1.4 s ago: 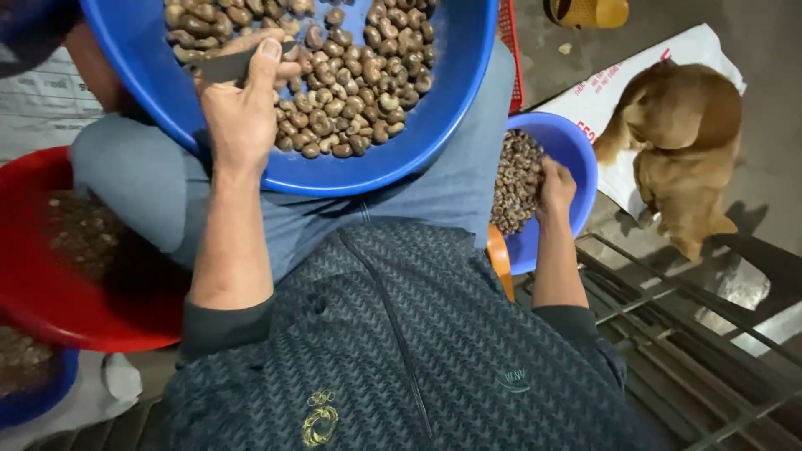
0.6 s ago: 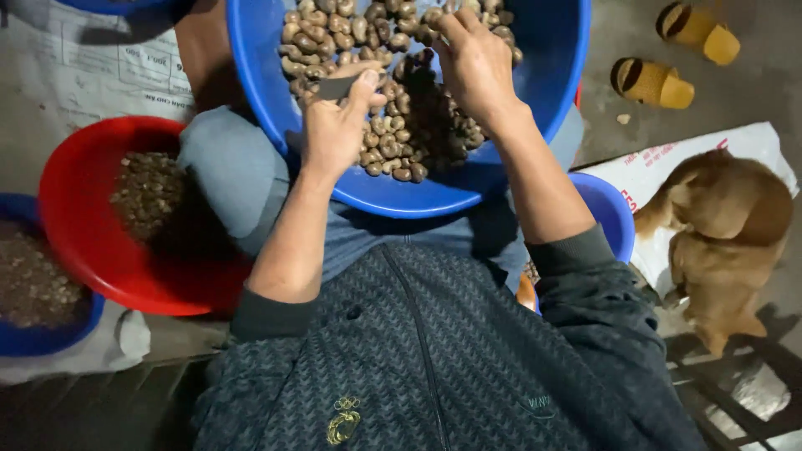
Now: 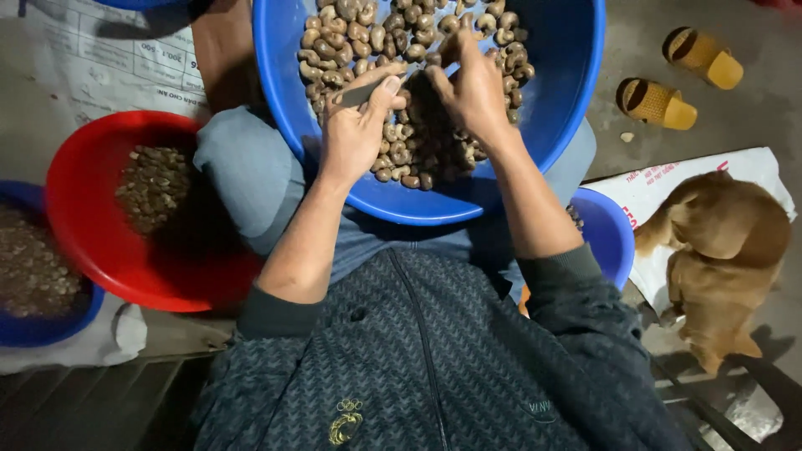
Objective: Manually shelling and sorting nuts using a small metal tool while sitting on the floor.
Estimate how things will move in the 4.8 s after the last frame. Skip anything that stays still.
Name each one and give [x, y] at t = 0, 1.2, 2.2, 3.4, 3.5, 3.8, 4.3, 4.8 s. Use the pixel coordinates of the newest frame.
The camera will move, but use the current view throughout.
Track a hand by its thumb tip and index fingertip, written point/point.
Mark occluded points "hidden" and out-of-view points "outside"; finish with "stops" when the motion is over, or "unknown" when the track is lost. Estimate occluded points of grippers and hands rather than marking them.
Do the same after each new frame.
small flat metal blade: [363, 94] [373, 107] [378, 107] [379, 110] [380, 115] [385, 118] [394, 122] [389, 114]
brown cashew nut: hidden [430, 98] [442, 100] [438, 95] [441, 101] [443, 105] [452, 107] [453, 103]
left hand: [394, 87]/[401, 70] [410, 103]/[421, 84] [415, 107]/[428, 91] [418, 109]/[429, 89] [421, 117]/[432, 100] [427, 119]/[438, 103] [434, 129]/[446, 113] [428, 117]/[439, 98]
right hand: [434, 70]/[446, 53] [416, 117]/[433, 74] [434, 116]/[438, 81] [440, 117]/[439, 75] [438, 120]/[438, 78] [429, 122]/[444, 85] [440, 125]/[455, 86] [440, 118]/[456, 84]

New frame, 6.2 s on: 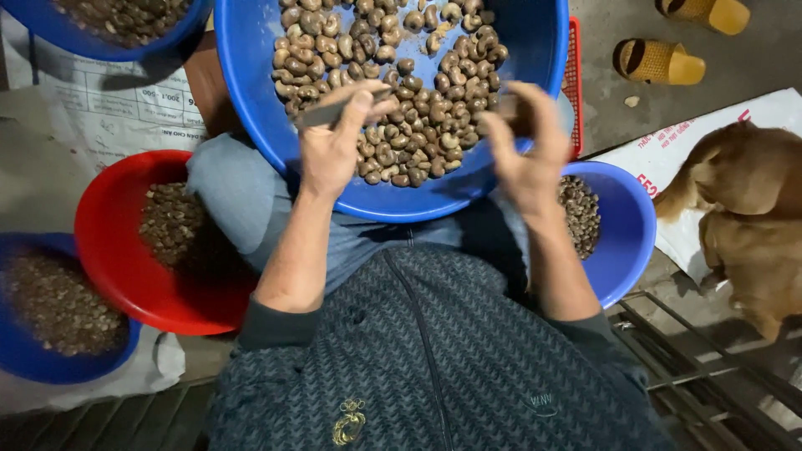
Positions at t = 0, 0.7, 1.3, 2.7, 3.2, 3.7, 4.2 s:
small flat metal blade: [333, 113] [333, 115] [330, 115] [339, 121] stops
left hand: [366, 98]/[382, 86] [370, 103]/[378, 87] [362, 108]/[364, 88] [380, 113]/[387, 105] [386, 122]/[393, 114] [386, 119]/[394, 108] [384, 127]/[389, 108]
right hand: [483, 112]/[508, 81] [575, 203]/[598, 198] [451, 13]/outside [386, 123]/[391, 82] [389, 129]/[397, 92] [400, 125]/[399, 94] [405, 115]/[396, 88]

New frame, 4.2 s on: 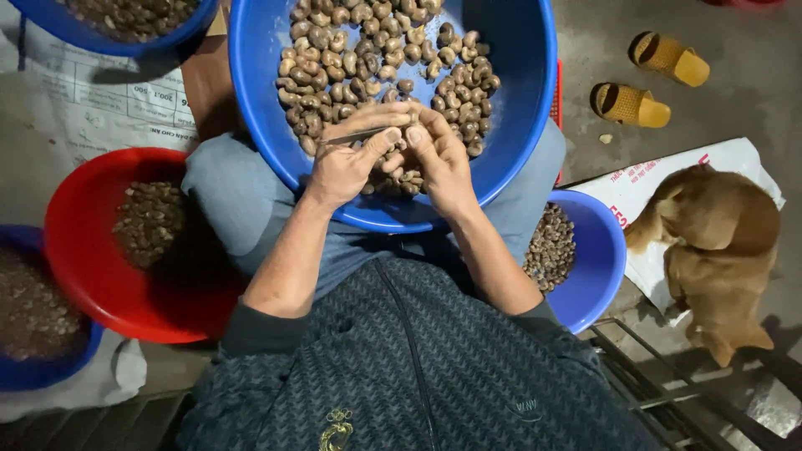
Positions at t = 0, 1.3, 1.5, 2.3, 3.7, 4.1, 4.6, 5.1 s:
left hand: [398, 140]/[405, 122] [383, 126]/[387, 110] [382, 126]/[387, 112] [373, 124]/[377, 109] [394, 124]/[403, 116] [399, 133]/[407, 124] stops
right hand: [415, 130]/[408, 105] [589, 194]/[596, 198] [580, 94]/[589, 92] [407, 94]/[405, 79] [411, 132]/[413, 111] [402, 136]/[413, 101] [411, 148]/[414, 109] [410, 152]/[408, 113]

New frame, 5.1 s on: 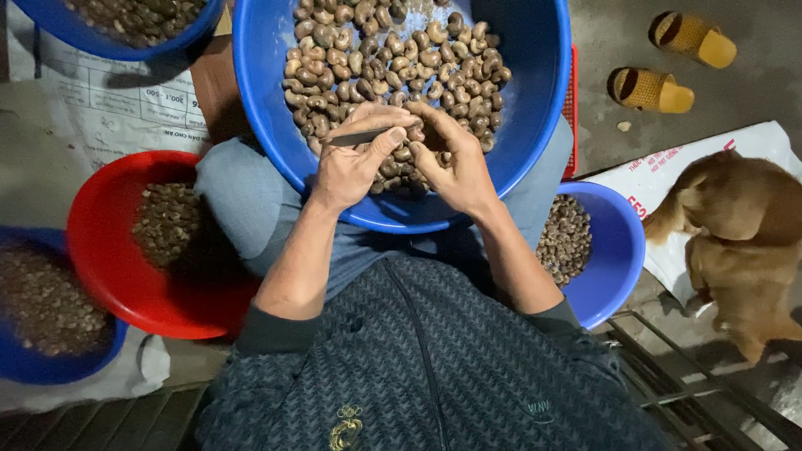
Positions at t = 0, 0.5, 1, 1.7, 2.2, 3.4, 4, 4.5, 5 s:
small flat metal blade: [362, 137] [360, 137] [359, 140] [354, 138] [374, 138] [357, 128] [345, 131] [356, 138] [339, 127]
left hand: [404, 131]/[412, 121] [404, 130]/[413, 119] [408, 132]/[416, 121] [403, 127]/[414, 113] [417, 135]/[424, 123] [390, 118]/[401, 113] [375, 123]/[384, 107] [379, 133]/[388, 117] [369, 114]/[371, 95]
right hand: [414, 146]/[411, 106] [410, 140]/[413, 101] [418, 135]/[417, 101] [417, 133]/[411, 115] [419, 130]/[416, 109] [567, 212]/[588, 210] [456, 59]/[449, 17] [427, 51]/[426, 27] [396, 98]/[394, 76]

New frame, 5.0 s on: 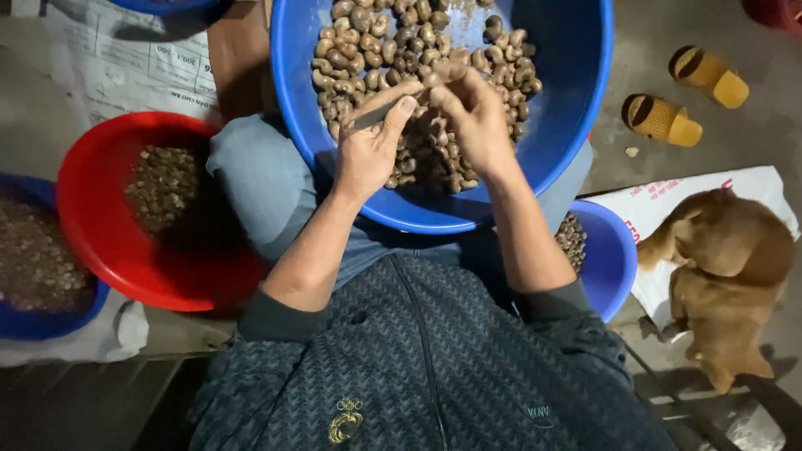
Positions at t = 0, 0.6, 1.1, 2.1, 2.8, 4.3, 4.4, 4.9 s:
small flat metal blade: [377, 115] [379, 123] [375, 126] [389, 133] stops
brown cashew nut: [434, 83] [442, 114] [447, 110] [449, 125] [450, 125] [455, 115] [456, 115] [459, 126]
left hand: [410, 105]/[414, 86] [419, 113]/[438, 101] [417, 117]/[434, 104] [430, 129]/[446, 118] [426, 126]/[439, 119] [429, 128]/[444, 114] [432, 131]/[445, 116] [426, 129]/[441, 119]
right hand: [435, 93]/[434, 69] [447, 122]/[444, 94] [456, 124]/[448, 95] [443, 138]/[458, 100] [441, 134]/[450, 115] [450, 129]/[459, 94] [455, 128]/[461, 93] [458, 138]/[457, 105]

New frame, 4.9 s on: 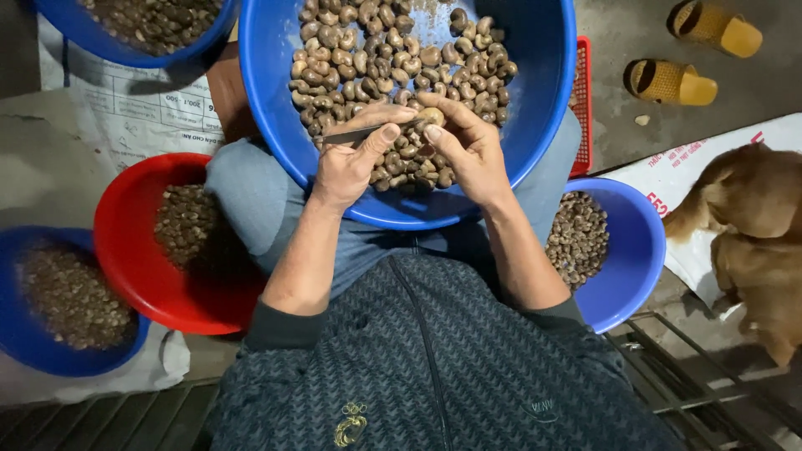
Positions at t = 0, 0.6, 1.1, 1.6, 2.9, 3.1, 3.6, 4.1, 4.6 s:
brown cashew nut: [430, 119] [423, 117] [422, 121] [493, 105] hidden hidden hidden hidden hidden
left hand: [393, 127]/[407, 114] [396, 123]/[412, 111] [399, 124]/[412, 111] [388, 119]/[404, 110] [386, 120]/[389, 103] [376, 118]/[385, 106] [377, 118]/[383, 102] [382, 115]/[394, 99] [386, 118]/[395, 106]
right hand: [430, 131]/[425, 99] [419, 131]/[422, 99] [418, 130]/[421, 106] [475, 113]/[488, 90] [458, 82]/[454, 52] [435, 82]/[436, 57] [422, 81]/[432, 71] [410, 118]/[405, 104] [412, 123]/[405, 111]

